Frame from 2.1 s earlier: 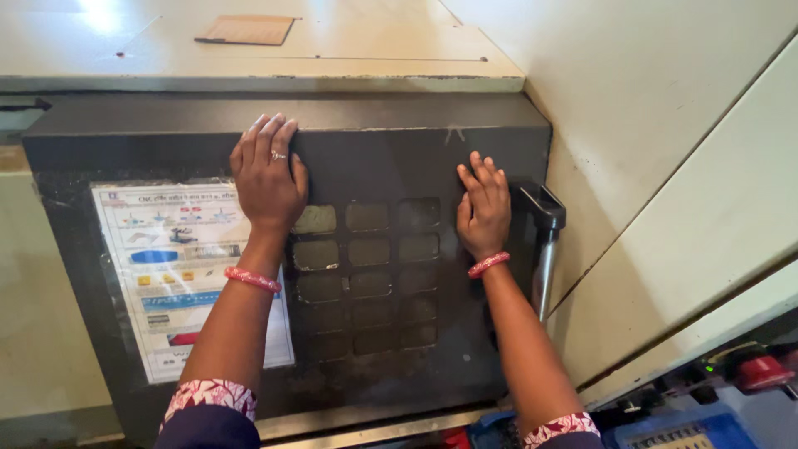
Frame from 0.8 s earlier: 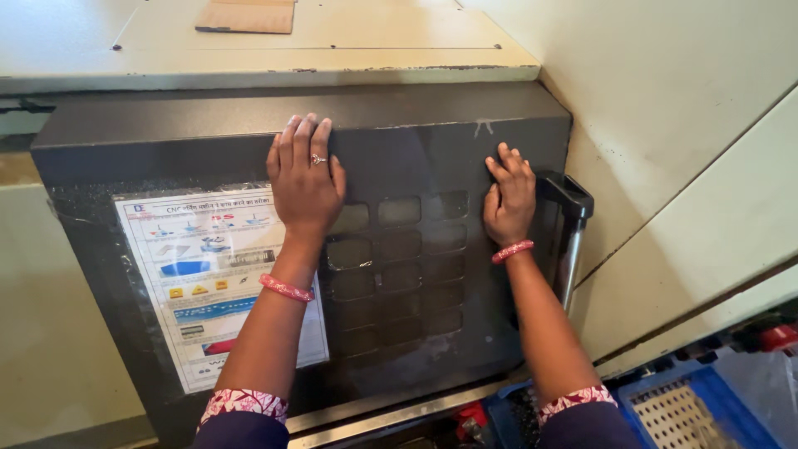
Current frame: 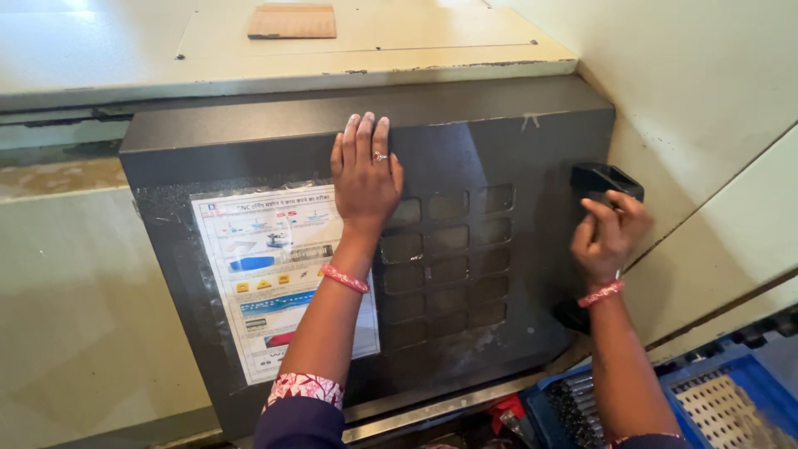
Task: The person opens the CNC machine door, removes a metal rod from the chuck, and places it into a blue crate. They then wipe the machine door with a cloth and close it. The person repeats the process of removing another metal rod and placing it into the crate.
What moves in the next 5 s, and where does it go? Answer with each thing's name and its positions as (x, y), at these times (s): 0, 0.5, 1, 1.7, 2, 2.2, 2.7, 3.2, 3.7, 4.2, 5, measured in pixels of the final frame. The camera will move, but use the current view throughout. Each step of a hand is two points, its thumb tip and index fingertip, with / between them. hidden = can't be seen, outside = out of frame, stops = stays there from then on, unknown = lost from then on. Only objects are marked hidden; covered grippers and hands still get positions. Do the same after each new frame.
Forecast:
left hand: (393, 155)/(381, 119) (391, 156)/(379, 118) (390, 159)/(378, 119) (393, 156)/(382, 119) (392, 157)/(380, 120) (394, 157)/(382, 119) (395, 157)/(384, 121) (395, 157)/(384, 121) (400, 159)/(390, 123) (405, 158)/(399, 125) (387, 165)/(384, 134)
right hand: (594, 215)/(593, 199) (600, 208)/(621, 179) (605, 208)/(621, 183) (608, 208)/(626, 184) (610, 205)/(627, 179) (611, 205)/(628, 178) (615, 207)/(629, 178) (614, 208)/(630, 179) (619, 214)/(635, 187) (627, 220)/(646, 192) (617, 209)/(635, 180)

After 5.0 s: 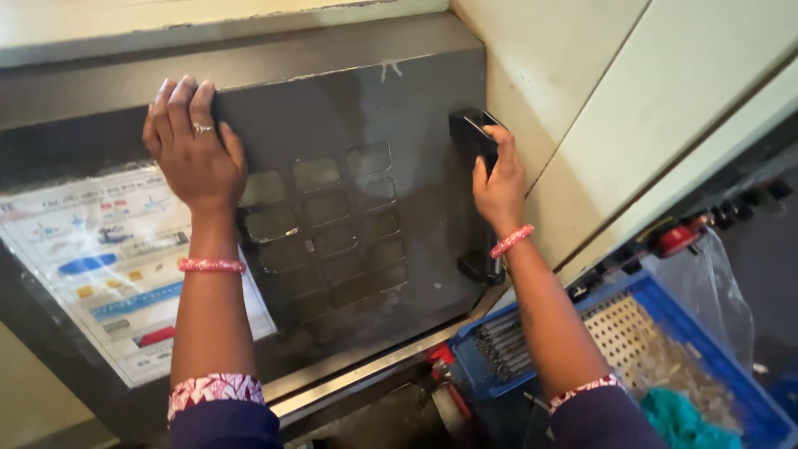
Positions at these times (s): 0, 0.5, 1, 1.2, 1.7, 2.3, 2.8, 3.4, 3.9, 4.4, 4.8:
dark grey sliding machine door: (271, 224) (271, 224) (271, 224) (271, 224) (271, 224) (271, 224) (271, 224) (271, 224) (264, 209) (271, 212) (241, 221)
left hand: (223, 128)/(207, 91) (223, 132)/(217, 99) (222, 134)/(217, 101) (226, 135)/(217, 111) (212, 142)/(215, 148) (220, 137)/(217, 134) (220, 131)/(211, 122) (242, 145)/(232, 114) (487, 278)/(481, 242) (496, 278)/(489, 254) (483, 282)/(476, 271)
right hand: (481, 159)/(490, 128) (492, 162)/(503, 131) (489, 160)/(502, 131) (493, 163)/(507, 134) (489, 162)/(503, 132) (491, 167)/(505, 138) (491, 164)/(508, 134) (488, 167)/(503, 137) (487, 163)/(504, 134) (490, 167)/(508, 138) (469, 179)/(487, 145)

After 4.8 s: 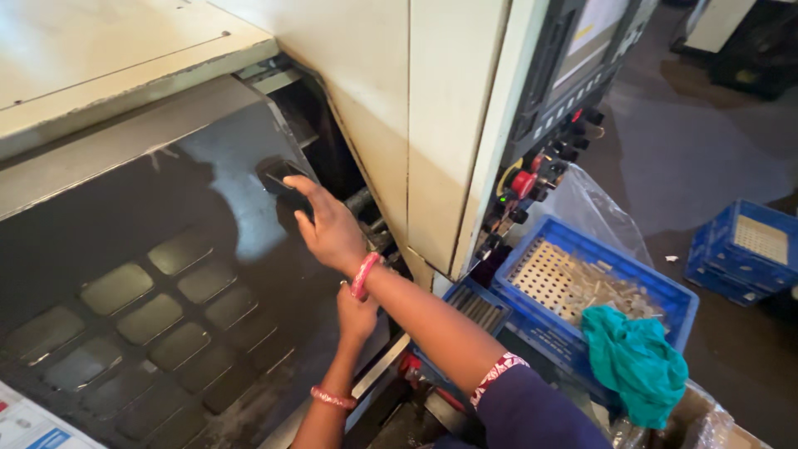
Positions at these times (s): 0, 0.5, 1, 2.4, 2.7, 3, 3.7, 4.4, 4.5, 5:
dark grey sliding machine door: (85, 364) (82, 368) (136, 367) (149, 397) (144, 405) (129, 419) outside outside outside outside
left hand: (382, 289)/(373, 282) (339, 320)/(328, 309) (315, 344)/(308, 338) (310, 343)/(302, 332) (306, 347)/(297, 336) (299, 355)/(290, 347) (261, 397)/(252, 386) outside/(198, 441) outside outside
right hand: (297, 213)/(290, 177) (280, 289)/(265, 246) (496, 248)/(496, 242) (484, 243)/(491, 237) (484, 243)/(491, 236) (486, 241)/(492, 235) (487, 240)/(494, 235) (481, 240)/(488, 234) stops

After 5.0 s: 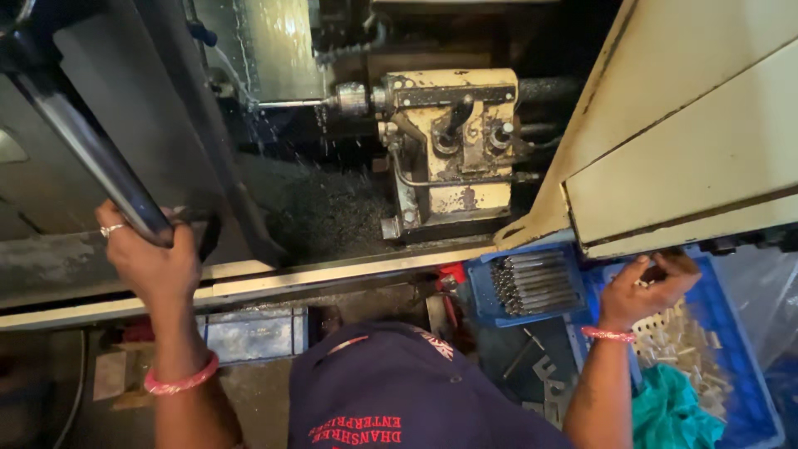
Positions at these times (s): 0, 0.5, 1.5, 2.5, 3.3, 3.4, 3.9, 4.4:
dark grey sliding machine door: (69, 175) (44, 185) (30, 184) stops
shiny machined metal rod: (294, 104) (294, 104) (294, 104) (295, 182) (509, 313) (536, 333) (562, 351) hidden
dark unmachined metal rod: (517, 359) (517, 359) (517, 359) (517, 359) (524, 360) (525, 360) (578, 387) (535, 305)
small metal drive clamp: hidden hidden (223, 115) (292, 175) (506, 313) (533, 336) (592, 377) (549, 287)
left hand: (172, 227)/(137, 207) (152, 238)/(134, 223) (293, 155)/(272, 136) (312, 179)/(309, 181) (500, 324)/(505, 321) (524, 346)/(526, 342) (550, 367)/(550, 355) (525, 322)/(529, 312)
right hand: (644, 254)/(655, 258) (638, 252)/(654, 257) (659, 286)/(661, 282) (633, 277)/(643, 261) (524, 355)/(540, 340) (525, 353)/(543, 341) (570, 387)/(596, 377) (549, 309)/(566, 297)

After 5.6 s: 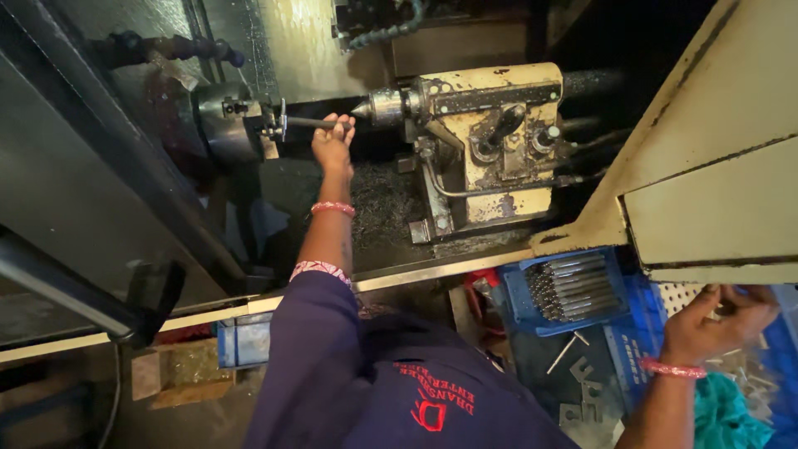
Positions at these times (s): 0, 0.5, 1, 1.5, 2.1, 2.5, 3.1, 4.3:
dark grey sliding machine door: (69, 200) (69, 200) (69, 200) (69, 200) (69, 200) (69, 200) (227, 178) (502, 211)
dark unmachined metal rod: (314, 122) (305, 119) (303, 119) (308, 118) (319, 101) (319, 101) (319, 101) hidden
small metal drive clamp: (282, 121) (271, 121) (267, 125) (269, 122) (269, 112) (268, 101) hidden hidden
left hand: (339, 123)/(335, 113) (329, 110)/(333, 113) (322, 114)/(320, 109) (325, 113)/(323, 109) (286, 135)/(249, 112) (64, 221)/(67, 226) (192, 220)/(182, 226) (487, 236)/(461, 196)
right hand: (711, 291)/(717, 297) (704, 295)/(710, 301) (717, 295)/(720, 307) (717, 303)/(719, 307) (728, 304)/(730, 309) (722, 288)/(722, 290) (718, 284)/(719, 281) (563, 344)/(585, 331)

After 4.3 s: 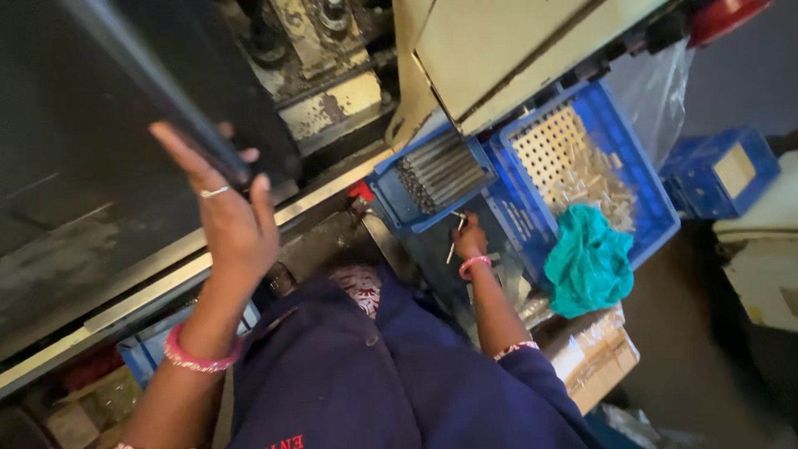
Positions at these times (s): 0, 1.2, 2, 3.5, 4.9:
dark grey sliding machine door: (81, 162) (188, 106) (147, 119) stops
shiny machined metal rod: (455, 241) (447, 228) (429, 246) (501, 288) (486, 264)
left hand: (258, 171)/(158, 141) (380, 164)/(327, 82) (431, 253)/(438, 231) (466, 244)/(468, 231) (487, 235)/(472, 257)
right hand: (453, 229)/(469, 209) (460, 225)/(462, 225) (432, 252)/(437, 253) (513, 296)/(508, 288) (506, 270)/(493, 270)

